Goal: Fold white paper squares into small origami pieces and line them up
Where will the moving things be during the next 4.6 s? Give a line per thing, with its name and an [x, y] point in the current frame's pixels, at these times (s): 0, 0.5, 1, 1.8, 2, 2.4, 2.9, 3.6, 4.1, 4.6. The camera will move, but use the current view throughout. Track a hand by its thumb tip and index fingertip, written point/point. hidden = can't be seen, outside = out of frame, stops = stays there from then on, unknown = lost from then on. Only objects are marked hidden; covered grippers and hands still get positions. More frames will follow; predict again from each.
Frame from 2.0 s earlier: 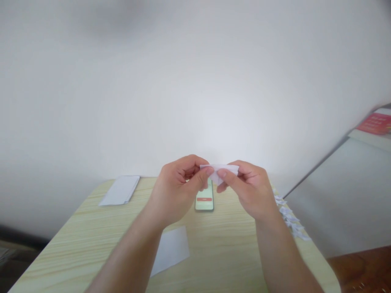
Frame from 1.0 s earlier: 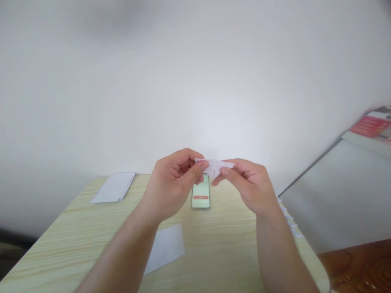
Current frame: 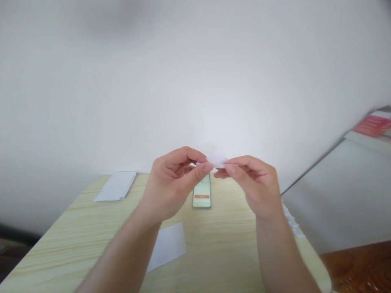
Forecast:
left hand: [212, 167]/[208, 167] [211, 167]/[203, 166] [212, 169]/[203, 169] [212, 169]/[202, 170] [211, 168]/[201, 169] [211, 168]/[200, 169] [213, 171]/[204, 171] [209, 168]/[204, 156] [208, 164]/[201, 178] [208, 163]/[201, 177]
right hand: [227, 168]/[226, 165] [225, 168]/[229, 170] [226, 166]/[234, 171] [226, 167]/[235, 174] [225, 167]/[235, 174] [217, 176]/[221, 165] [215, 174]/[218, 182] [219, 169]/[220, 177] [218, 174]/[218, 174] [219, 171]/[217, 180]

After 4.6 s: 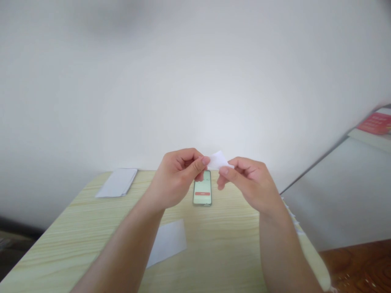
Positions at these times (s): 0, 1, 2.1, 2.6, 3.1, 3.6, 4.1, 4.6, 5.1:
small folded white origami paper: [218, 161] [224, 162] [225, 163] [218, 168] [217, 166] [217, 166] [221, 164] [224, 168] [227, 174]
left hand: [210, 159]/[203, 174] [215, 163]/[211, 177] [213, 165]/[210, 179] [215, 168]/[216, 160] [215, 165]/[217, 162] [215, 164]/[217, 163] [217, 165]/[217, 160] [218, 169]/[219, 159] [221, 173]/[223, 166]
right hand: [222, 168]/[220, 176] [220, 167]/[217, 173] [220, 169]/[220, 175] [221, 171]/[225, 180] [219, 174]/[221, 169] [219, 173]/[221, 169] [224, 163]/[224, 163] [227, 163]/[223, 166] [218, 169]/[221, 175]

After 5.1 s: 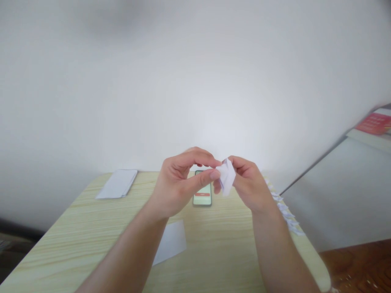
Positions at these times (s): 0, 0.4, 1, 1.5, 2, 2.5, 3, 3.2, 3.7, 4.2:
small folded white origami paper: [226, 176] [224, 176] [220, 176] [218, 172] [219, 175] [219, 171] [217, 173] [218, 173] [221, 172] [222, 173]
left hand: [220, 174]/[222, 168] [218, 175]/[220, 169] [213, 170]/[214, 169] [215, 167]/[213, 172] [219, 169]/[218, 173] [215, 168]/[215, 164] [212, 172]/[216, 172] [211, 173]/[215, 174] [210, 177]/[218, 182] [212, 178]/[218, 181]
right hand: [217, 171]/[220, 176] [217, 171]/[220, 163] [217, 176]/[217, 173] [213, 174]/[214, 171] [217, 174]/[218, 177] [220, 166]/[220, 164] [220, 167]/[218, 167] [219, 174]/[218, 167] [219, 177]/[220, 170] [220, 178]/[222, 171]

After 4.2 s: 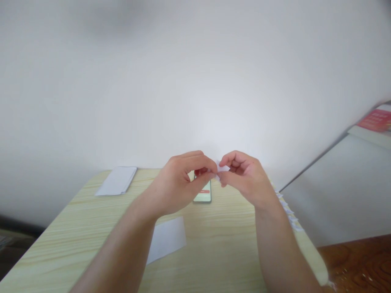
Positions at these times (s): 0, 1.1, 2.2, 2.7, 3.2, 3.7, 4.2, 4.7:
small folded white origami paper: [221, 169] [217, 169] [217, 169] [215, 167] [212, 165] [214, 171] stops
left hand: [211, 174]/[218, 177] [215, 167]/[214, 171] [217, 166]/[214, 173] [215, 166]/[214, 176] [211, 159]/[209, 166] [214, 164]/[212, 168] [211, 164]/[210, 163] [214, 176]/[211, 169]
right hand: [219, 175]/[222, 168] [218, 168]/[221, 173] [221, 164]/[224, 169] [220, 163]/[220, 172] [218, 169]/[222, 181] [219, 166]/[221, 171] [221, 174]/[219, 164] [224, 174]/[221, 168]

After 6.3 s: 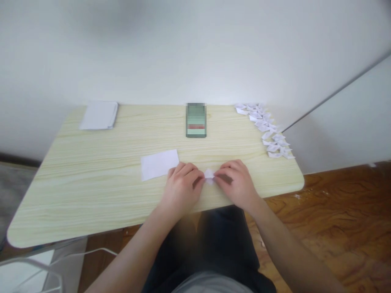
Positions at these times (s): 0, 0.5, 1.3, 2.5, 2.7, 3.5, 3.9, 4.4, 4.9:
small folded white origami paper: [209, 176] [209, 177] [209, 177] [209, 177] [209, 176] [208, 182] [208, 182] [207, 185] [215, 177]
left hand: [202, 178]/[204, 181] [204, 176]/[203, 179] [203, 175]/[202, 179] [203, 176]/[203, 176] [204, 175]/[203, 176] [201, 182]/[207, 183] [204, 188]/[207, 186] [202, 183]/[205, 183] [208, 180]/[211, 177]
right hand: [216, 177]/[214, 176] [215, 173]/[216, 175] [212, 172]/[217, 177] [210, 174]/[215, 176] [211, 172]/[215, 176] [216, 186]/[211, 182] [214, 187]/[212, 186] [213, 183]/[213, 182] [220, 179]/[214, 180]

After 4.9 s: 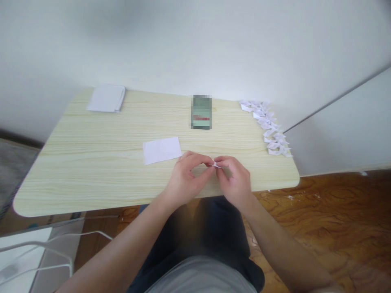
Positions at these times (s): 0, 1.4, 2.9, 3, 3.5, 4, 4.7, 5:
small folded white origami paper: [217, 165] [202, 174] stops
left hand: [210, 168]/[214, 165] [199, 178]/[204, 172] [196, 172]/[195, 173] [195, 173]/[195, 174] [196, 171]/[195, 173] [195, 170]/[195, 172] stops
right hand: [221, 167]/[216, 168] [210, 177]/[208, 175] [208, 175]/[207, 176] [208, 176]/[207, 177] [207, 173]/[210, 175] [206, 173]/[210, 176] [210, 173]/[207, 171] [207, 173]/[201, 170]

